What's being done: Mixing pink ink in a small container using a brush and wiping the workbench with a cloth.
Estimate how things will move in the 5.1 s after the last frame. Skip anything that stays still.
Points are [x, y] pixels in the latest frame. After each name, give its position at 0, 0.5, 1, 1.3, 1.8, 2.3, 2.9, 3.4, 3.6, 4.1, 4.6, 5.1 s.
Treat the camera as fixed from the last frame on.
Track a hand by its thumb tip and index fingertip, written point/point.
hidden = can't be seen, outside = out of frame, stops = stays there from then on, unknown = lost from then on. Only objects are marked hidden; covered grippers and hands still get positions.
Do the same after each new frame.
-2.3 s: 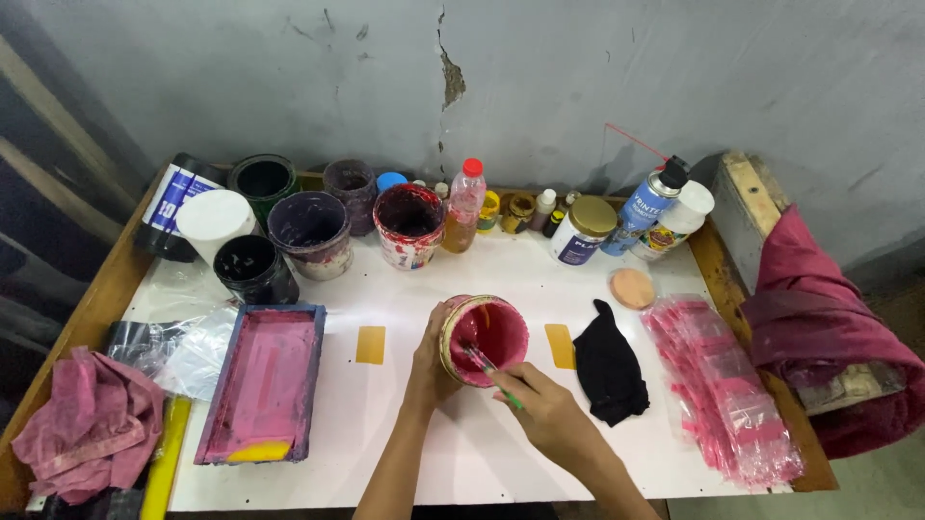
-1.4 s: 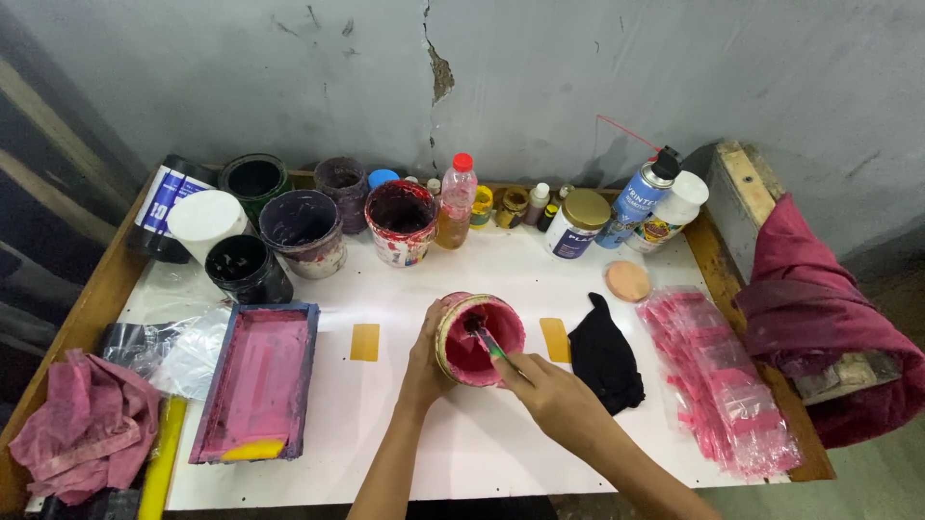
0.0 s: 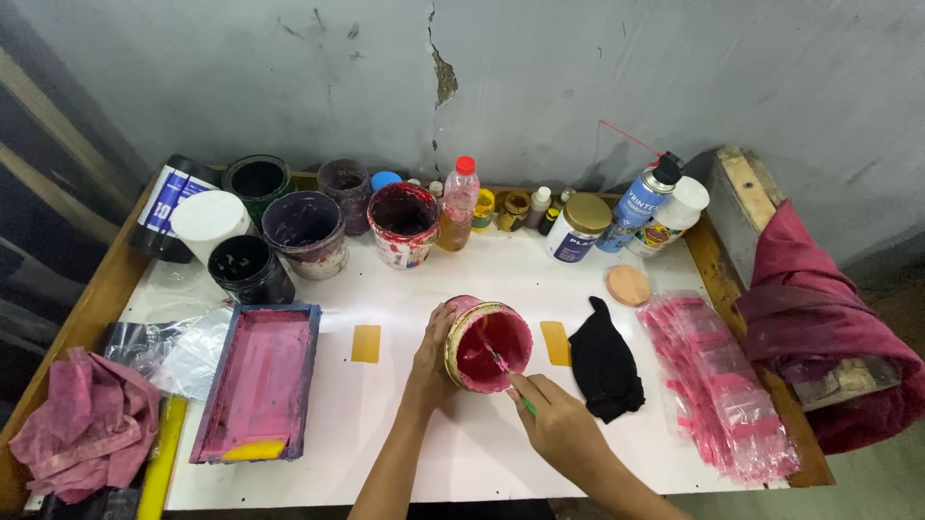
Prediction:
small tub of pink ink: [486, 344] [476, 339] [485, 345] [491, 349] [487, 345] [488, 346] [478, 341] [469, 334] [471, 335] [477, 340] [480, 342] [484, 344]
green-handled spatula: [507, 374] [508, 374] [533, 370] [515, 389] [532, 384] [521, 391] [509, 386] [518, 363] [523, 357] [483, 373] [495, 363] [505, 376]
left hand: [483, 364]/[450, 316] [489, 363]/[443, 308] [481, 365]/[447, 318] [470, 360]/[459, 322] [480, 362]/[450, 319] [478, 359]/[454, 320] [485, 367]/[441, 313] [480, 364]/[432, 304] [483, 366]/[433, 306] [482, 363]/[436, 309] [483, 365]/[443, 314] [476, 360]/[446, 316]
right hand: [511, 396]/[510, 375] [536, 384]/[521, 375] [543, 386]/[534, 365] [528, 391]/[515, 391] [541, 402]/[532, 383] [536, 406]/[524, 395] [534, 391]/[517, 390] [541, 379]/[532, 364] [529, 374]/[521, 352] [507, 403]/[482, 386] [521, 400]/[502, 380] [511, 390]/[503, 370]

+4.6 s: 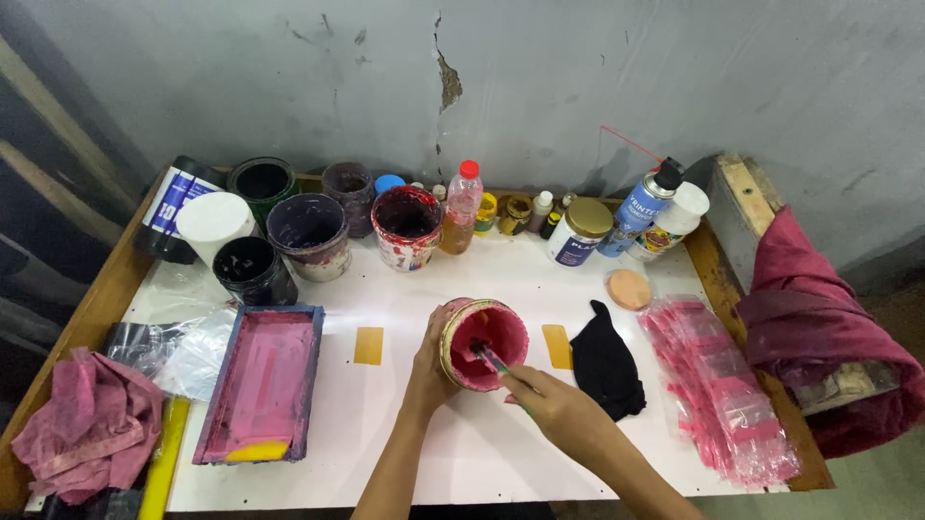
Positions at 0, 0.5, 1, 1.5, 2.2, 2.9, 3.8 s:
green-handled spatula: [499, 365] [508, 378] [528, 365] [535, 361] [528, 366] [527, 370] [547, 375]
right hand: [524, 402]/[505, 382] [515, 392]/[507, 372] [571, 376]/[550, 370] [591, 400]/[569, 377] [576, 405]/[560, 386] [527, 387]/[521, 361] [558, 396]/[550, 373]

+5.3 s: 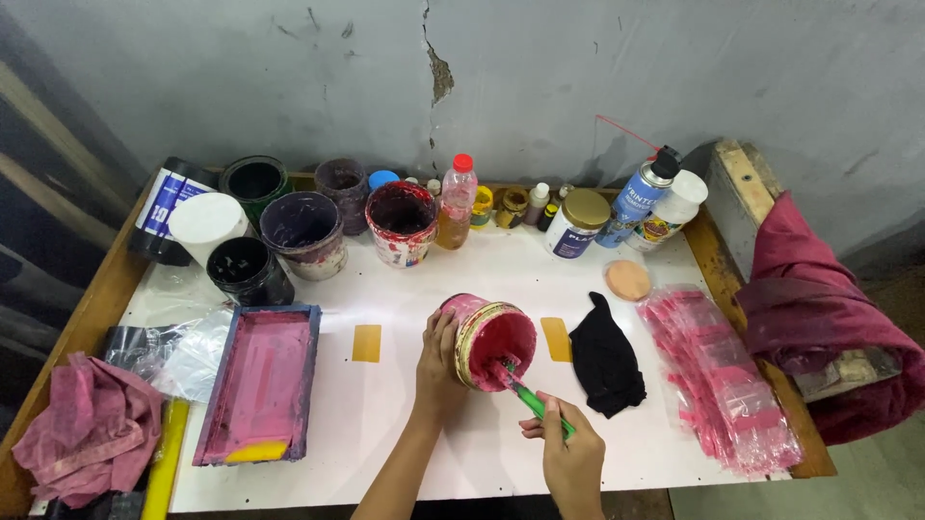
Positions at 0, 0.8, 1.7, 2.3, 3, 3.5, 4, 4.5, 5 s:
small tub of pink ink: [490, 342] [483, 338] [480, 335] [478, 330] [474, 327] [474, 328] [473, 327] [473, 326] [486, 341]
green-handled spatula: [526, 394] [539, 364] [526, 398] [519, 373] [499, 394] [502, 381] [505, 383] [523, 372] [508, 379]
left hand: [483, 354]/[455, 322] [481, 352]/[446, 317] [492, 353]/[443, 317] [489, 352]/[439, 316] [484, 346]/[434, 310] [496, 356]/[433, 309] [492, 351]/[434, 307] [494, 351]/[431, 306] [484, 357]/[449, 316]
right hand: [553, 402]/[536, 394] [560, 385]/[551, 368] [568, 414]/[548, 408] [555, 397]/[537, 385] [527, 441]/[518, 414] [521, 417]/[514, 393] [532, 423]/[520, 399] [560, 398]/[546, 379] [519, 392]/[509, 379]

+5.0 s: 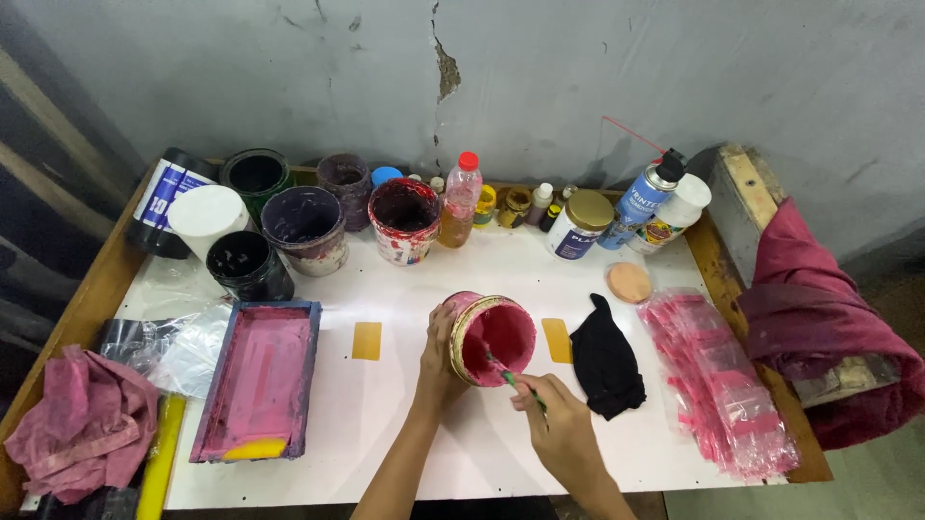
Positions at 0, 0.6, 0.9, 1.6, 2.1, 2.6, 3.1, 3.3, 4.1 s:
small tub of pink ink: [488, 339] [483, 334] [480, 331] [478, 328] [449, 308] [408, 297] [413, 289] stops
green-handled spatula: [512, 378] [504, 343] [504, 345] [518, 327] [491, 291] [447, 271] stops
black cloth: [607, 361] [607, 361] [607, 361] [607, 361] [608, 356] [531, 283] [516, 262] [503, 265] [513, 264]
left hand: [486, 356]/[452, 314] [495, 360]/[445, 305] [496, 362]/[442, 306] [507, 359]/[446, 304] [485, 340]/[419, 296] [451, 310]/[379, 290] [458, 305]/[387, 274] [452, 301]/[383, 274] [450, 306]/[377, 281]
right hand: [523, 392]/[513, 379] [517, 375]/[510, 354] [515, 372]/[511, 357] [535, 327]/[539, 306] [576, 341]/[585, 315] [492, 272]/[499, 249] [492, 245]/[492, 229] [480, 249]/[475, 231] [488, 246]/[488, 230]

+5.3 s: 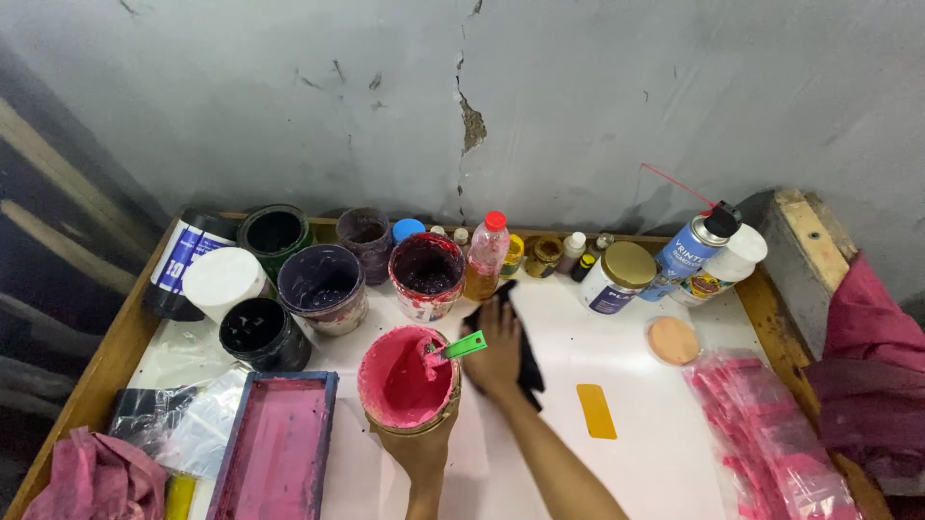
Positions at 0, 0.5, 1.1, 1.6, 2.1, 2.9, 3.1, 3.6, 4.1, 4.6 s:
small tub of pink ink: [409, 380] [432, 372] [529, 307] [541, 291] stops
green-handled spatula: [451, 351] [475, 350] [572, 299] [577, 306] stops
black cloth: [503, 347] [582, 373] [589, 408] [611, 360] [546, 419] [511, 435] [454, 412] [465, 417] [441, 381] [584, 424]
left hand: [463, 388]/[387, 368] [479, 394]/[400, 368] [557, 346]/[503, 297] [513, 330]/[494, 316] [454, 420]/[444, 398] [445, 423]/[446, 411] [440, 416]/[434, 401] [441, 413]/[434, 396] [421, 412]/[409, 391] [410, 413]/[404, 395]
right hand: [462, 326]/[487, 301] [540, 357]/[551, 329] [553, 382]/[559, 350] [574, 337]/[581, 314] [501, 400]/[531, 368] [461, 417]/[475, 377] [410, 431]/[401, 377] [427, 439]/[419, 395] [396, 385]/[400, 341] [544, 406]/[571, 375]

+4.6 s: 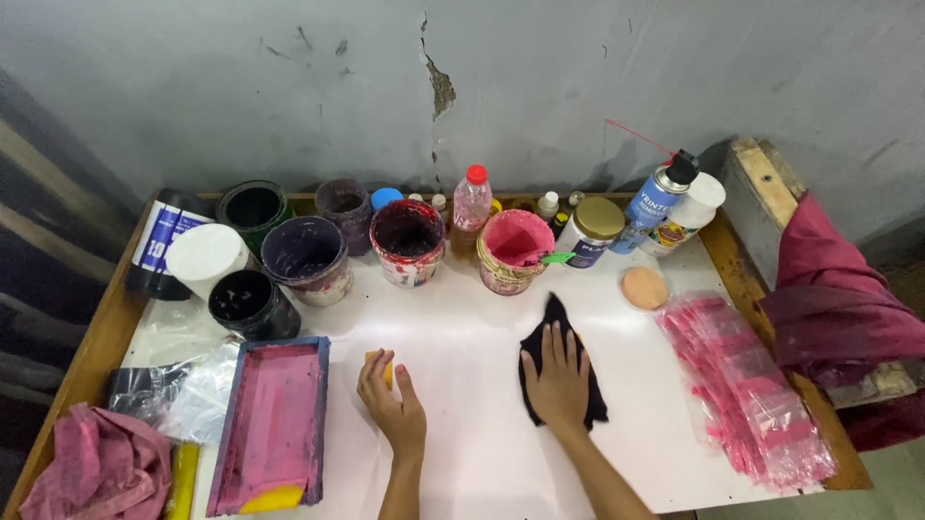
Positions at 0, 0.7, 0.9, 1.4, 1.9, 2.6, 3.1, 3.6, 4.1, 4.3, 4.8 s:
black cloth: [561, 368] [530, 417] [470, 422] [383, 418] [565, 350] [625, 392] [593, 375] stops
left hand: [398, 370]/[390, 354] [389, 378]/[385, 363] [400, 388]/[402, 375] [409, 381]/[415, 367] [446, 379]/[436, 357] [452, 403]/[447, 385] [187, 398]/[170, 389] [192, 358]/[152, 356] [226, 370]/[181, 363] [217, 377]/[188, 366] [188, 429]/[172, 380]
right hand: [524, 357]/[548, 326] [487, 422]/[490, 378] [418, 438]/[421, 388] [358, 441]/[347, 398] [525, 344]/[533, 310] [552, 361]/[578, 334] [384, 421]/[383, 400] [393, 434]/[387, 418] stops

